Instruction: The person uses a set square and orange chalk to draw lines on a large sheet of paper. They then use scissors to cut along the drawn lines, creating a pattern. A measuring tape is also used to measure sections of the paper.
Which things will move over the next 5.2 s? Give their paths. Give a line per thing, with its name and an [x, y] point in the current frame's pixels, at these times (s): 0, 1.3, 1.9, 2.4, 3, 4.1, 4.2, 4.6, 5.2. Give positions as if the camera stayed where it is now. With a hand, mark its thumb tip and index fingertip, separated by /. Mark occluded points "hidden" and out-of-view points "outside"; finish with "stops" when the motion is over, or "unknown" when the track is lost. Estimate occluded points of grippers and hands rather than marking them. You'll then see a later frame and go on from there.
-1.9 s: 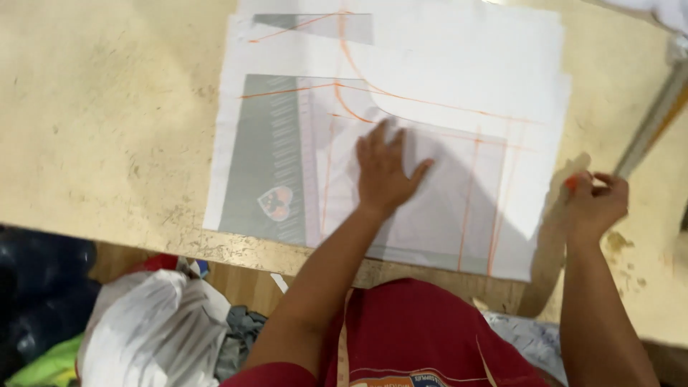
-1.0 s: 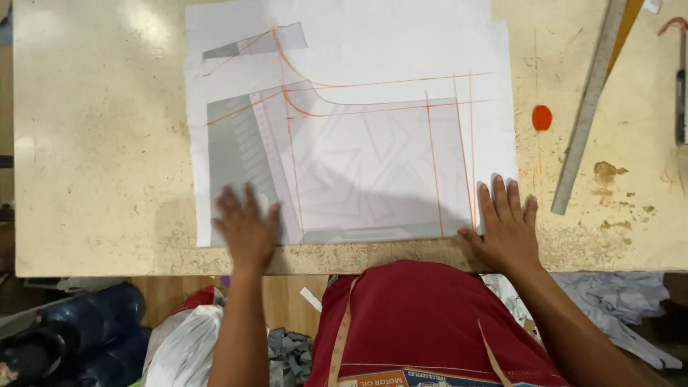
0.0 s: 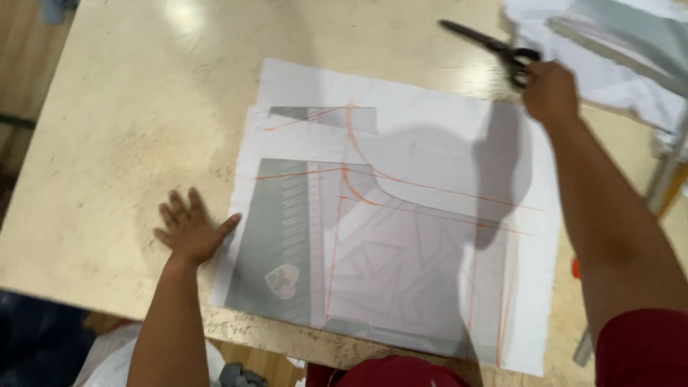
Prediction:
large black scissors: [501, 49] [398, 339] outside [173, 369] [179, 366] [187, 324] [176, 316] [195, 311] [215, 306]
left hand: [239, 216]/[187, 189] [232, 234]/[190, 200] [201, 304]/[204, 289] [211, 306]/[205, 304] [209, 306]/[202, 307] [203, 313]/[198, 310] [204, 309]/[198, 309] [204, 314]/[201, 306] [203, 306]/[203, 306]
right hand: [532, 91]/[530, 91] [407, 365]/[406, 363] outside [185, 385]/outside [164, 379]/outside [185, 337]/[199, 345] [180, 327]/[197, 341] [178, 343]/[198, 331] [185, 339]/[219, 349]

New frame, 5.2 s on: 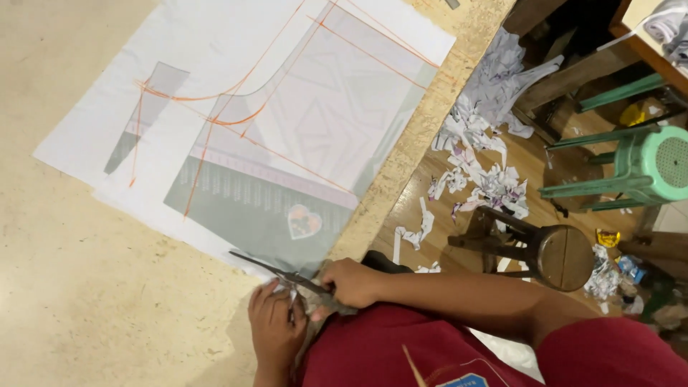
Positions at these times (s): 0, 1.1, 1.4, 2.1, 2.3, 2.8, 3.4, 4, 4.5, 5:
large black scissors: [291, 277] [272, 277] [265, 270] [208, 240] [211, 237] [184, 218] [154, 203] [103, 171] [235, 282] [486, 194]
white offcut strip: hidden hidden hidden [220, 254] [214, 251] [204, 247] [208, 241] [189, 237] [166, 251] [257, 318]
left hand: [293, 300]/[293, 300] [278, 310]/[274, 309] [275, 312]/[270, 314] [273, 317]/[272, 312] [271, 316]/[272, 314] [270, 314]/[270, 314] [278, 316]/[279, 313] [262, 314]/[270, 318] [257, 317]/[256, 303] [358, 291]/[348, 294]
right hand: [315, 320]/[339, 296] [287, 319]/[309, 307] [287, 301]/[303, 299] [223, 279]/[246, 276] [224, 276]/[244, 268] [199, 256]/[217, 249] [166, 237]/[184, 230] [101, 202]/[128, 196] [271, 297]/[272, 298] [491, 236]/[485, 233]

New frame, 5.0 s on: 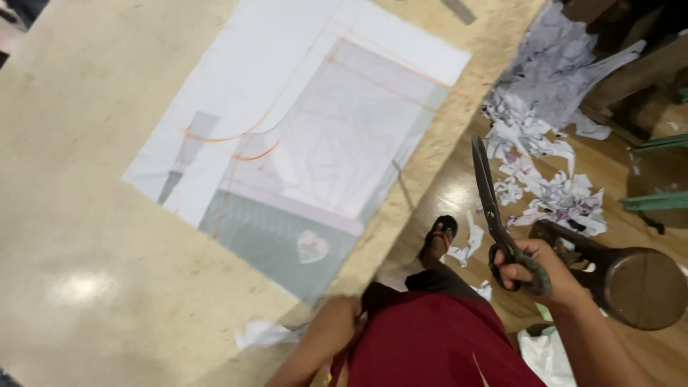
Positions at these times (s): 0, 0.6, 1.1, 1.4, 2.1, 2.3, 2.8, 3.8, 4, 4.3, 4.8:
large black scissors: [495, 224] [647, 144] [551, 112] [545, 52] outside stops
tan measuring tape: [344, 374] [344, 374] [344, 374] [344, 374] [472, 187] [489, 132] [447, 157] [380, 180] [385, 182] [389, 178] [392, 176]
white offcut strip: [269, 333] [656, 9] hidden hidden hidden hidden hidden hidden hidden hidden hidden
left hand: [365, 315]/[356, 317] [531, 147]/[520, 133] [476, 133]/[437, 102] [468, 118]/[437, 103] [506, 50]/[546, 63] [620, 4]/[617, 45] [496, 56]/[493, 57] [314, 128]/[303, 129] [320, 126]/[309, 121] [321, 126]/[309, 120] [313, 115]/[304, 111]
right hand: [501, 269]/[497, 264] [641, 189]/[637, 192] [564, 135]/[574, 135] [552, 79]/[561, 81] [527, 49]/[519, 100] [534, 3]/[527, 14] [514, 66]/[513, 79] [422, 176]/[420, 173] [423, 173]/[422, 177] [421, 170]/[421, 175] [416, 33]/[429, 37]

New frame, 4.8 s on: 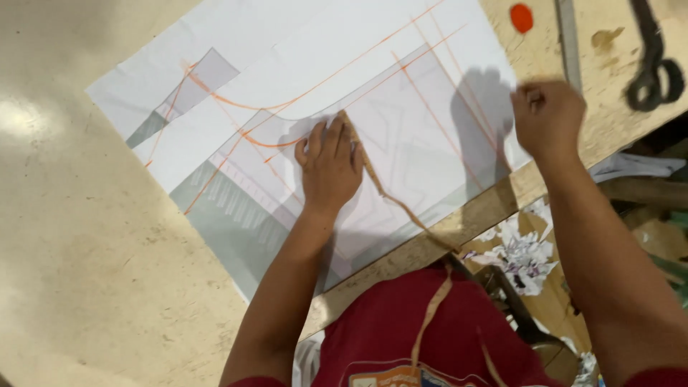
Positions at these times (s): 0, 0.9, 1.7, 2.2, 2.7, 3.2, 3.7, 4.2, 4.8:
orange tailor's chalk: [521, 17] [349, 111] [419, 126] [554, 118] stops
tan measuring tape: [398, 204] [377, 191] [385, 203] [412, 217] [414, 211] [412, 212] [412, 215] [416, 220] [419, 225]
left hand: [356, 144]/[348, 130] [356, 142]/[343, 126] [359, 146]/[347, 131] [370, 153]/[358, 139] [372, 150]/[357, 135] [390, 182]/[366, 139] [415, 231]/[402, 194] [420, 234]/[402, 195] [416, 231]/[402, 203]
right hand: [516, 97]/[526, 111] [353, 112]/[348, 106] [423, 123]/[417, 118] [504, 168]/[518, 163] [443, 260]/[440, 260] [438, 258]/[442, 272] stops

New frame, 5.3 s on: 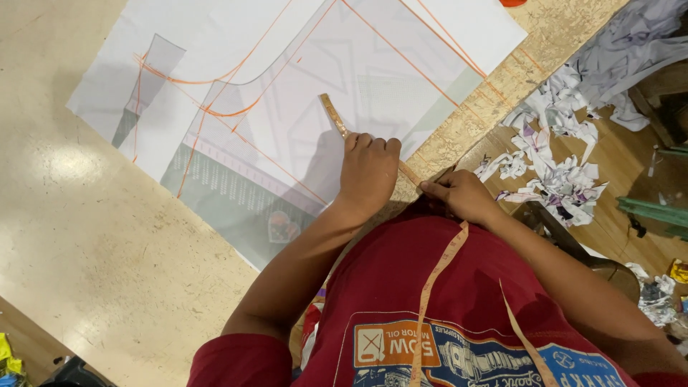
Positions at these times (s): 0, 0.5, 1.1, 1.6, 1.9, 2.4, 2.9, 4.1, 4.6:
tan measuring tape: [400, 164] [353, 145] [335, 104] [341, 87] [354, 90] [354, 84] [355, 82] stops
left hand: [390, 158]/[388, 158] [397, 158]/[395, 163] [267, 50]/[267, 53] [248, 32]/[257, 44] unknown
right hand: [419, 186]/[427, 199] [422, 187]/[430, 202] [398, 168]/[389, 181] [406, 165]/[396, 179] [418, 170]/[427, 187] [423, 173]/[439, 186] [423, 172]/[436, 185] [418, 176]/[447, 176] [420, 179]/[427, 185]

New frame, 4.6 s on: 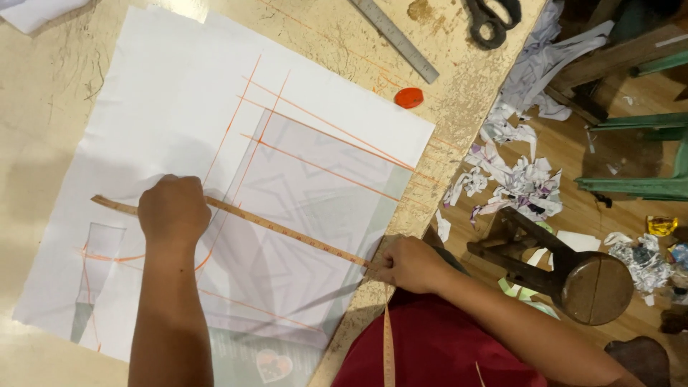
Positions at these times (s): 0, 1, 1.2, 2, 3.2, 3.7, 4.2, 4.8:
large black scissors: [486, 15] hidden hidden hidden hidden outside outside [495, 188]
tan measuring tape: [290, 233] [285, 229] [283, 229] [280, 227] [335, 266] [517, 252] stops
left hand: [190, 196]/[193, 200] [179, 208]/[192, 205] [177, 207]/[191, 204] [178, 201]/[192, 199] [259, 246]/[244, 225] [409, 248]/[403, 248] [453, 212]/[439, 209] [398, 192]/[392, 191]
right hand: [383, 277]/[392, 278] [386, 267]/[399, 274] [385, 268]/[394, 272] [385, 266]/[399, 273] [454, 280]/[461, 264] [501, 18]/[508, 5] [504, 13]/[502, 1] [533, 204]/[543, 200]

